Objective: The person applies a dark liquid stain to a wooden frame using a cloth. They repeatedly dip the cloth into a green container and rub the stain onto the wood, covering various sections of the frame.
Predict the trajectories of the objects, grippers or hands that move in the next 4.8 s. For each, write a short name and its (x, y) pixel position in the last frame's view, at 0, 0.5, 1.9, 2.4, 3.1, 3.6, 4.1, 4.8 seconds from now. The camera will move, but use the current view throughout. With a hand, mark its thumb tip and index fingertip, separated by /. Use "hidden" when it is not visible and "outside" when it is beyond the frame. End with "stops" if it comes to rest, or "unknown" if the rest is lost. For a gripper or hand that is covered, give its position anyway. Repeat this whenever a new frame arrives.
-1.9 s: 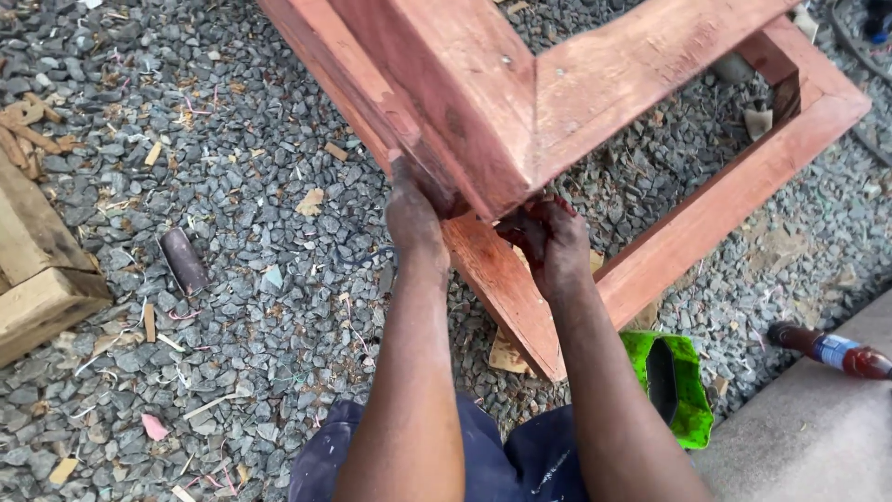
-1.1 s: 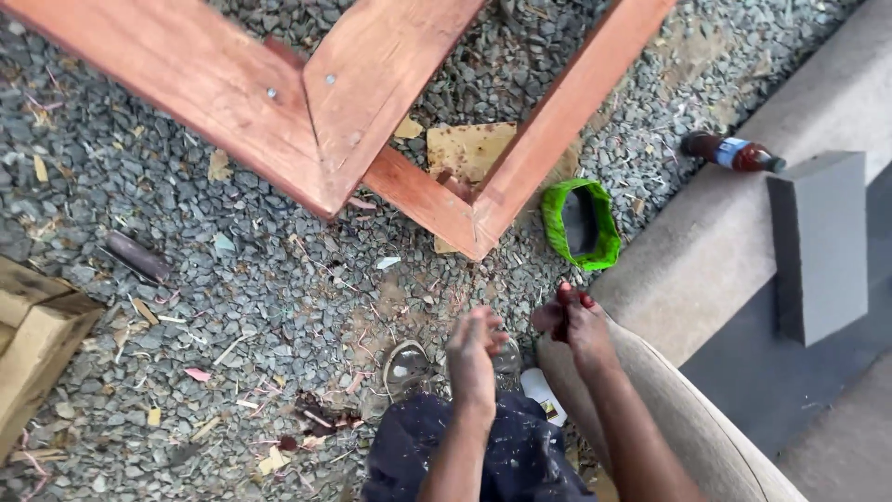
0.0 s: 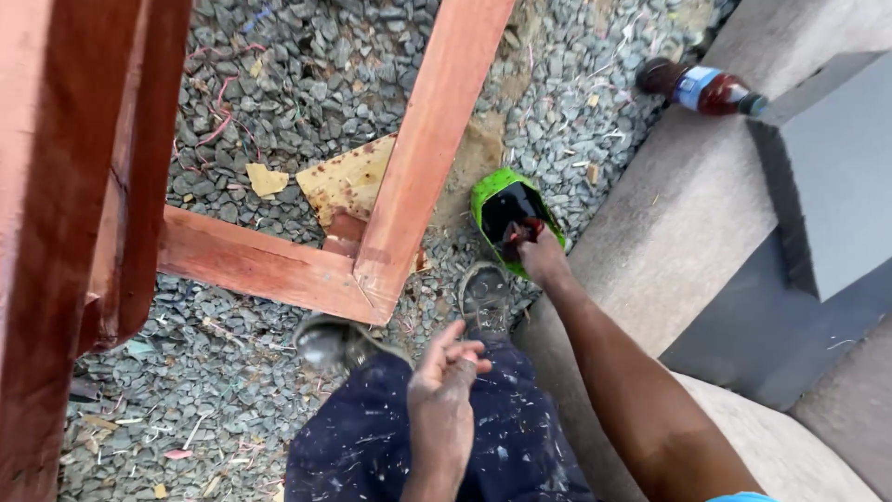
stain-soaked cloth: (520, 237) (510, 220) (512, 224) (514, 223) (510, 234) (518, 226) (509, 238) (513, 233)
left hand: (471, 357)/(463, 324) (479, 322)/(485, 310) (492, 319)/(497, 312) (489, 315)/(494, 308) (495, 315)/(494, 307) (506, 324)/(504, 316) (512, 321)/(509, 314) (501, 313)/(501, 305)
right hand: (515, 234)/(516, 225) (505, 236)/(518, 224) (501, 236)/(499, 236) (504, 229)/(505, 229) (500, 240)/(514, 229) (507, 236)/(515, 229) (503, 231)/(502, 226) (506, 253)/(512, 227)

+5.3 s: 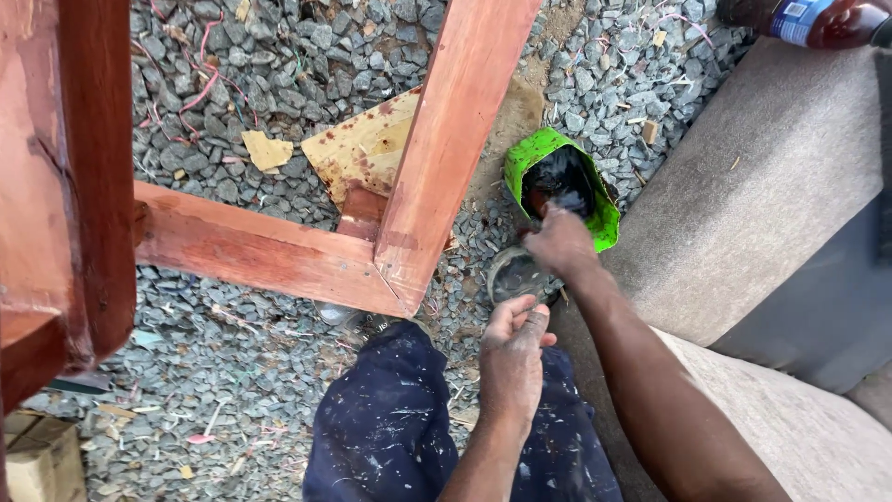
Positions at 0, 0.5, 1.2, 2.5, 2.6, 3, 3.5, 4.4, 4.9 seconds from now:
green cut-open plastic container: (562, 188) (564, 197) (506, 302) (192, 378) (191, 381) (196, 375) stops
stain-soaked cloth: (542, 211) (539, 228) (497, 362) hidden hidden hidden hidden (244, 313) (261, 298)
left hand: (542, 309)/(539, 297) (523, 331)/(517, 319) (392, 448)/(394, 407) outside/(253, 482) outside/(252, 478) outside/(256, 469) outside/(254, 465) (232, 491)/(243, 455) (247, 473)/(247, 453)
right hand: (531, 240)/(546, 205) (543, 246)/(541, 239) (497, 382)/(503, 371) (211, 417)/(213, 398) (211, 418)/(212, 401) (242, 348)/(220, 332) (254, 351)/(223, 330) (247, 306)/(256, 300) (282, 306)/(274, 296)

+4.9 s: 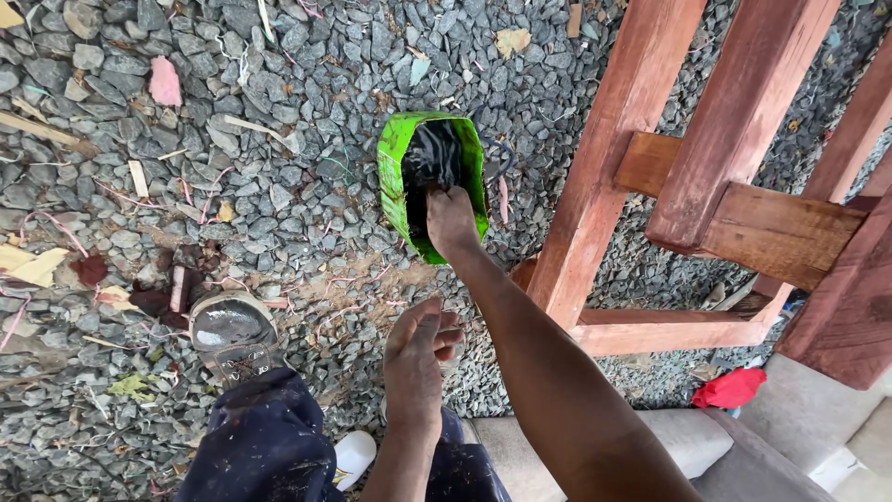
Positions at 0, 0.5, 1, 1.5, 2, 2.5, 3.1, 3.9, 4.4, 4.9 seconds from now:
stain-soaked cloth: (436, 195) (430, 198) (435, 190) (436, 198) (483, 192) (610, 125) (614, 144) (626, 197) (627, 173) (629, 148)
left hand: (440, 317)/(444, 301) (429, 320)/(432, 307) (415, 315)/(424, 304) (408, 317)/(420, 308) (468, 303)/(473, 285) (512, 299)/(520, 282) (508, 297)/(518, 276) (508, 298)/(521, 278) (518, 305)/(528, 287) (522, 307)/(535, 293)
right hand: (444, 225)/(440, 209) (429, 235)/(430, 196) (430, 212)/(436, 185) (464, 215)/(456, 183) (496, 211)/(477, 192) (604, 148)/(613, 161) (636, 169)/(636, 160) (620, 201)/(630, 199) (642, 140)/(653, 129) (628, 136)/(646, 111)

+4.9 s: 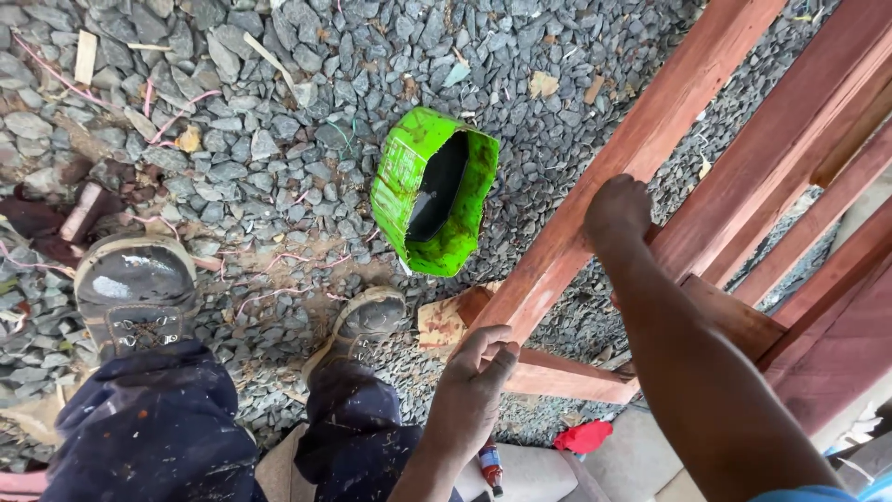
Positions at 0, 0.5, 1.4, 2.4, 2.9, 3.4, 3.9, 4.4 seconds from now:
stain-soaked cloth: (612, 222) (621, 201) (596, 220) (609, 211) (615, 202) (620, 193) (574, 230) hidden
left hand: (513, 344)/(517, 331) (511, 340)/(516, 327) (516, 330)/(523, 317) (531, 323)/(537, 310) (519, 329)/(526, 316) (519, 339)/(525, 325) (510, 332)/(517, 322) (499, 326)/(505, 314)
right hand: (604, 209)/(622, 194) (615, 207)/(626, 211) (600, 232)/(606, 234) (598, 228)/(613, 229) (624, 198)/(632, 198) (635, 194)/(640, 206) (562, 236)/(587, 253) (590, 266)/(583, 256)

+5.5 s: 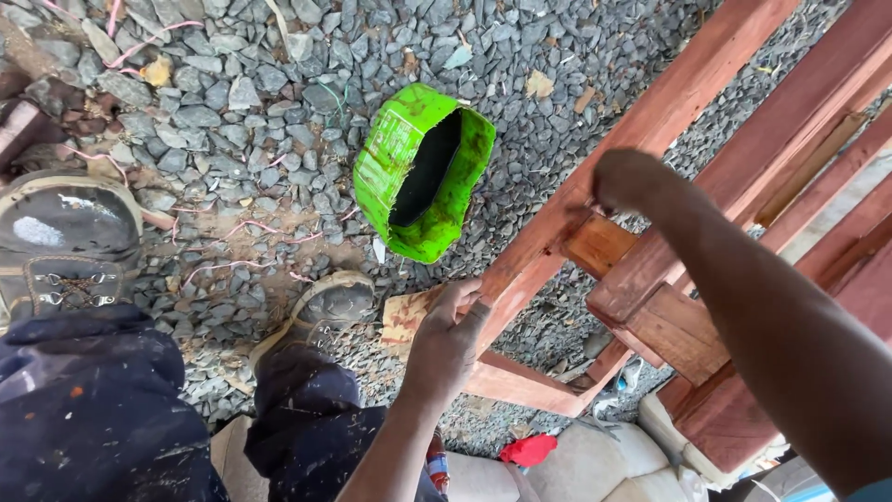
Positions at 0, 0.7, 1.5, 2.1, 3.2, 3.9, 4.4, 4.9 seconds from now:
stain-soaked cloth: (599, 202) (529, 206) (424, 212) hidden (418, 183) (414, 185) (431, 181) (459, 194)
left hand: (489, 297)/(483, 280) (492, 291)/(486, 281) (425, 330)/(424, 318) (404, 275)/(387, 250) (421, 282)/(406, 258) (421, 285)/(411, 263) stops
right hand: (600, 217)/(606, 228) (589, 206)/(598, 204) (429, 230)/(423, 205) (416, 202)/(410, 163) (422, 168)/(420, 171) (415, 226)/(408, 213) (415, 220)/(430, 180) (451, 215)/(444, 203)

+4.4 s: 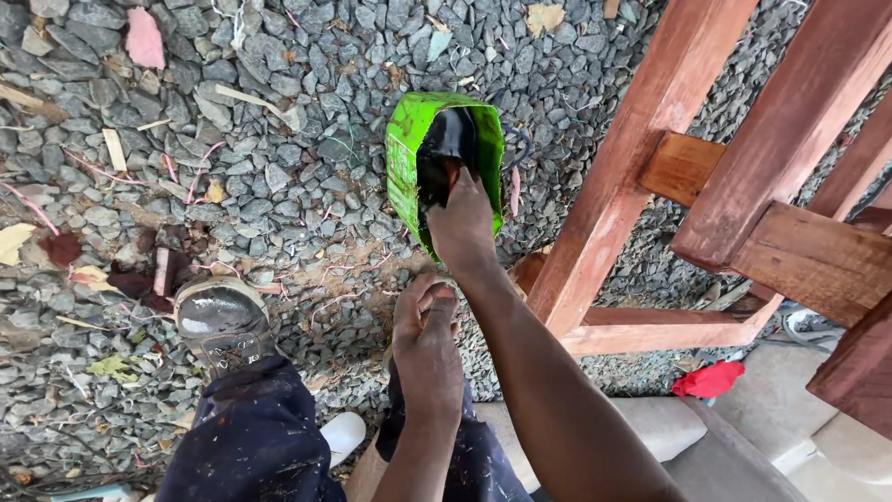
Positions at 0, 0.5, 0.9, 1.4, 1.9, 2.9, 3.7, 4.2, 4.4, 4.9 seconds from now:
stain-soaked cloth: (449, 179) (474, 185) (473, 187) (457, 205) (634, 130) (653, 142) (580, 217) (643, 193) (627, 203) (636, 187)
left hand: (446, 301)/(439, 275) (451, 304)/(442, 280) (438, 298)/(432, 274) (451, 295)/(460, 274) (458, 292)/(475, 274) (458, 287)/(480, 267) (466, 281)/(491, 265) (469, 281)/(490, 262) (468, 284)/(492, 264) (483, 299)/(505, 281)
right hand: (443, 225)/(450, 176) (472, 210)/(464, 199) (474, 183)/(468, 170) (449, 228)/(450, 195) (629, 143)/(625, 142) (661, 160)/(670, 148) (580, 218)/(593, 222) (654, 189)/(656, 189) (621, 202)/(634, 202) (648, 191)/(653, 182)

